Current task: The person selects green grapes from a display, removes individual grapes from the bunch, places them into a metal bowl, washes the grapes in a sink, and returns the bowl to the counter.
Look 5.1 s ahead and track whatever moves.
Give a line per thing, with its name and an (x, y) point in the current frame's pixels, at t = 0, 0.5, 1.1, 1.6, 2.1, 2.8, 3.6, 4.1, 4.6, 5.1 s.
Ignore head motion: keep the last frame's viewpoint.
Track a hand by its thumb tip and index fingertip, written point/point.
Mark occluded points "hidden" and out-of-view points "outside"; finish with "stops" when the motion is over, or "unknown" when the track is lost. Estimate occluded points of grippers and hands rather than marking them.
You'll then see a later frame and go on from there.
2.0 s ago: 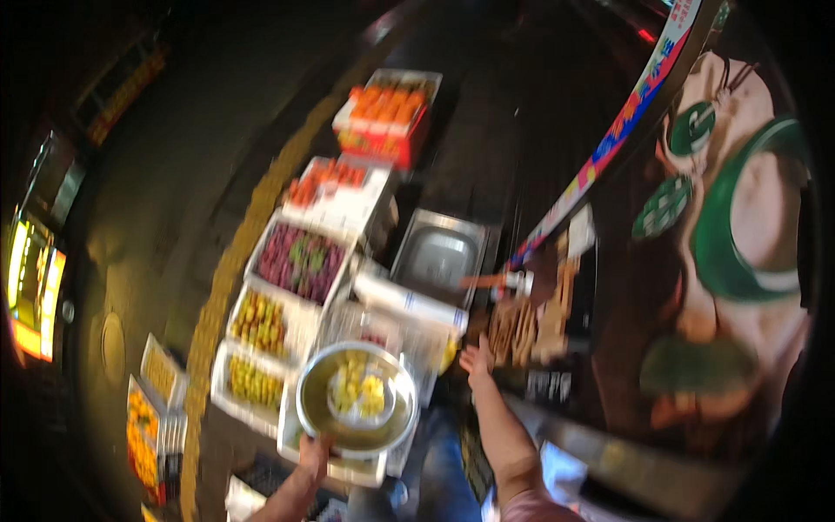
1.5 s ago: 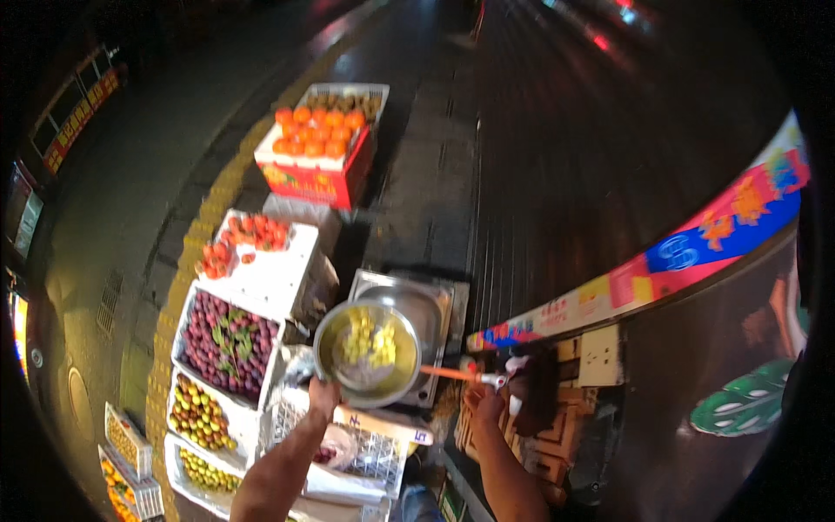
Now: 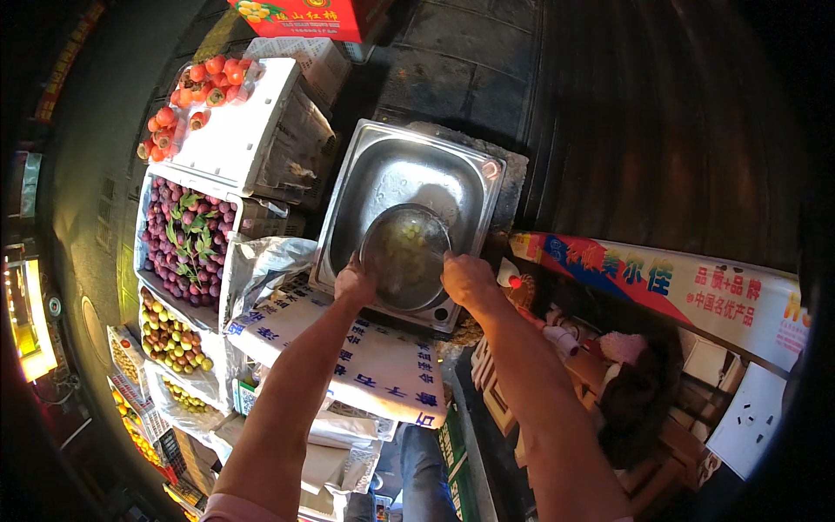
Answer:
stainless steel bowl: (406, 257) (410, 257) (407, 255) (401, 256) (396, 250) (374, 254) (389, 212) (375, 249) (392, 258) (400, 257)
loose green grapes: (408, 251) (411, 252) (413, 251) (404, 254) (390, 252) hidden hidden (386, 256) (395, 262) (410, 259)
left hand: (374, 265)/(359, 254) (380, 277)/(364, 254) (374, 276)/(366, 261) (371, 273)/(358, 256) (357, 270)/(341, 240) (347, 278)/(325, 237) (359, 263)/(370, 202) (345, 264)/(328, 237) (354, 275)/(338, 236) (364, 278)/(350, 237)
right hand: (451, 269)/(451, 267) (455, 262)/(457, 260) (453, 266)/(455, 263) (444, 263)/(452, 256) (449, 271)/(457, 257) (357, 251)/(374, 225) (316, 246)/(318, 211) (453, 291)/(450, 277) (439, 273)/(444, 276) (439, 277)/(444, 282)

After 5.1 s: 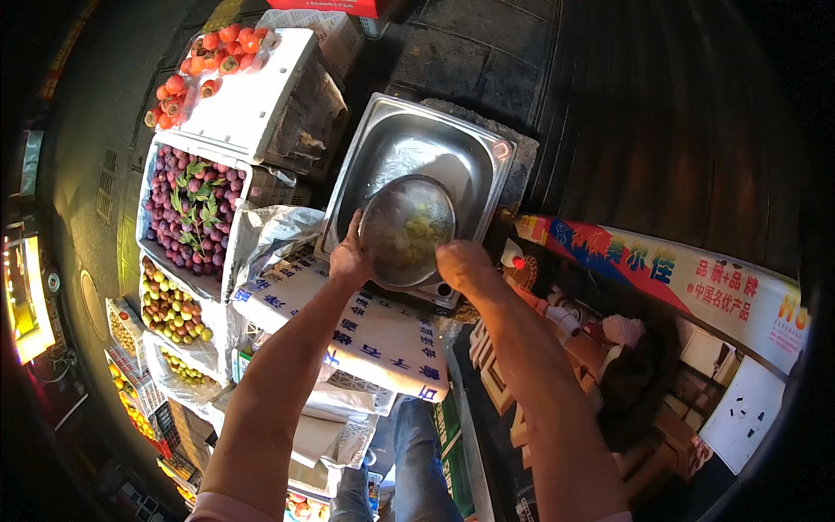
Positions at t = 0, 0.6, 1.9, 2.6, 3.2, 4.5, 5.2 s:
stainless steel bowl: (407, 231) (402, 228) (404, 233) (393, 220) (397, 193) (413, 241) (409, 233)
loose green grapes: (417, 234) (404, 211) (394, 241) (388, 209) hidden (411, 220) (401, 228)
left hand: (370, 250)/(358, 209) (367, 249)/(348, 210) (367, 255)/(359, 224) (351, 244)/(339, 205) (389, 235)/(414, 179) (380, 258)/(365, 233) (384, 261)/(362, 230)
right hand: (445, 253)/(449, 258) (452, 242)/(454, 244) (399, 245)/(400, 215) (380, 224)/(391, 194) (345, 220)/(347, 200) (410, 241)/(419, 209) (405, 247)/(404, 225)

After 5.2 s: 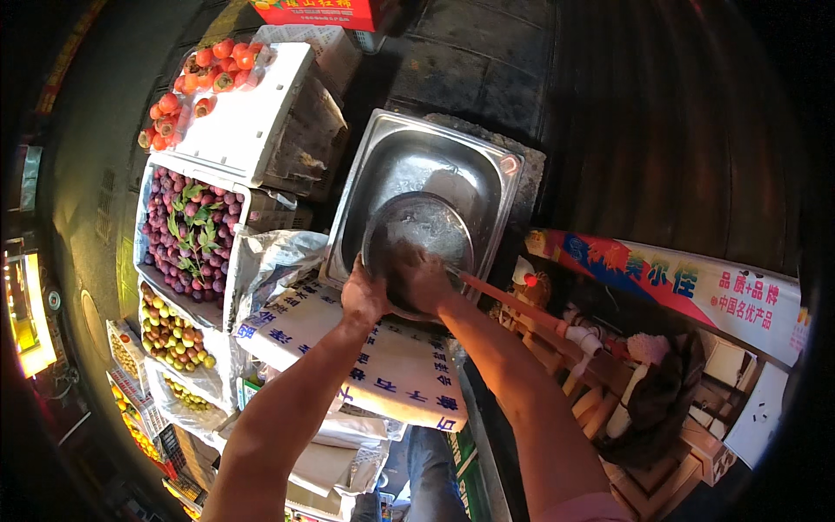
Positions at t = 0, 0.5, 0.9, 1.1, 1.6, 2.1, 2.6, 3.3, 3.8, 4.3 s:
stainless steel bowl: (416, 254) (410, 248) (411, 253) (408, 255) (355, 252) (342, 264) (359, 296) (343, 274) stops
loose green grapes: (408, 250) (401, 257) (405, 236) (405, 237) (358, 244) (349, 250) hidden hidden hidden hidden
left hand: (392, 285)/(367, 253) (380, 274)/(365, 251) (376, 269)/(363, 253) (375, 274)/(362, 254) (310, 276)/(301, 250) (290, 310)/(288, 280) (297, 337)/(284, 301) (270, 291)/(270, 246) (261, 287)/(252, 236) (261, 286)/(270, 181)
right hand: (412, 268)/(410, 246) (414, 257)/(406, 232) (404, 259)/(405, 227) (404, 267)/(412, 244) (556, 340)/(537, 336) (562, 330)/(548, 317) (358, 289)/(348, 241) (322, 283)/(334, 230) (332, 280)/(343, 219) (288, 273)/(315, 204)

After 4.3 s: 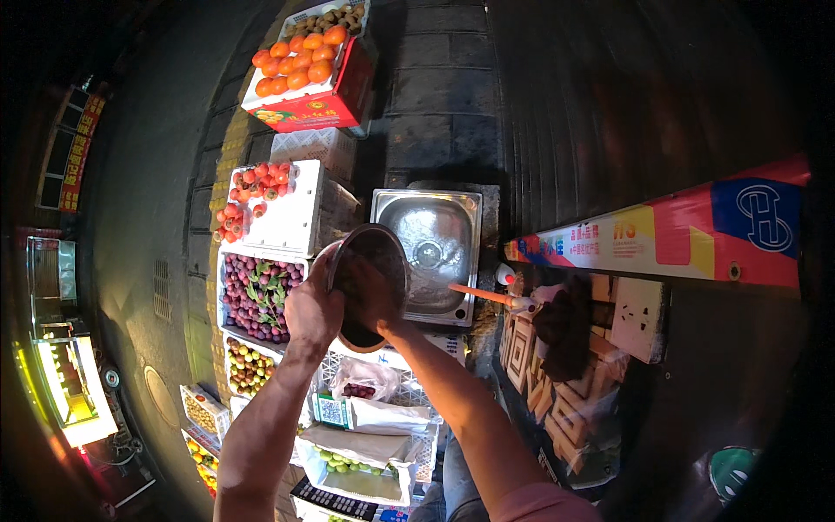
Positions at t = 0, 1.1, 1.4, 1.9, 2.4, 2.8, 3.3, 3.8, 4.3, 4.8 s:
stainless steel bowl: (364, 287) (382, 355) (317, 394) outside outside hidden outside outside outside outside
loose green grapes: hidden hidden (300, 392) outside outside hidden outside outside outside outside
left hand: (331, 293)/(326, 253) (428, 405)/(443, 358) (270, 433)/(238, 394) outside outside unknown
right hand: (340, 296)/(348, 260) (355, 395)/(382, 354) (312, 372)/(316, 339) outside outside outside outside outside unknown

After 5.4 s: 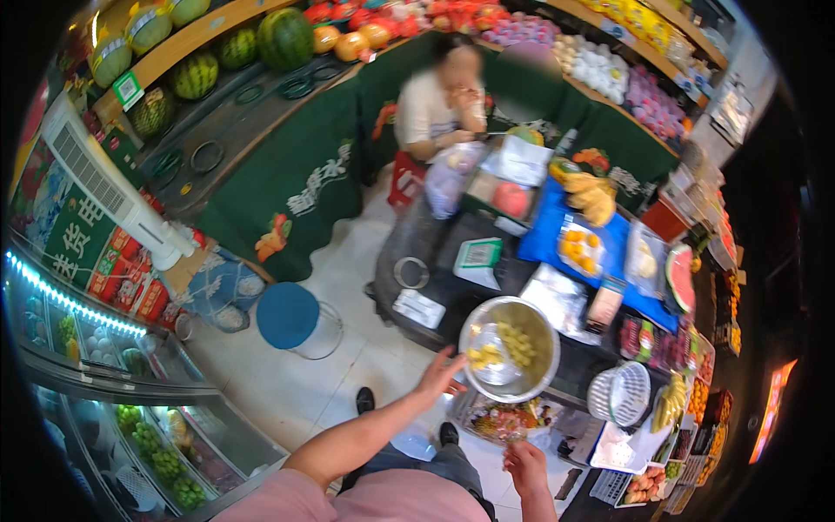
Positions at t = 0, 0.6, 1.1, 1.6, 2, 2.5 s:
stainless steel bowl: (509, 348) (538, 371) (532, 409) (547, 456) (541, 435) (506, 426)
loose green grapes: (505, 347) (534, 361) (534, 400) (546, 446) (534, 433) (500, 420)
round blue stool: (288, 316) (289, 320) (342, 342) (417, 419) hidden hidden
left hand: (461, 356)/(451, 350) (289, 347)/(298, 353) (332, 369)/(330, 370) (390, 421)/(379, 410) (397, 416)/(392, 405) (417, 421)/(424, 412)
right hand: (516, 444)/(508, 445) (536, 417)/(532, 414) (530, 446)/(527, 435) (545, 486)/(550, 477) (527, 474)/(532, 466) (502, 465)/(510, 452)

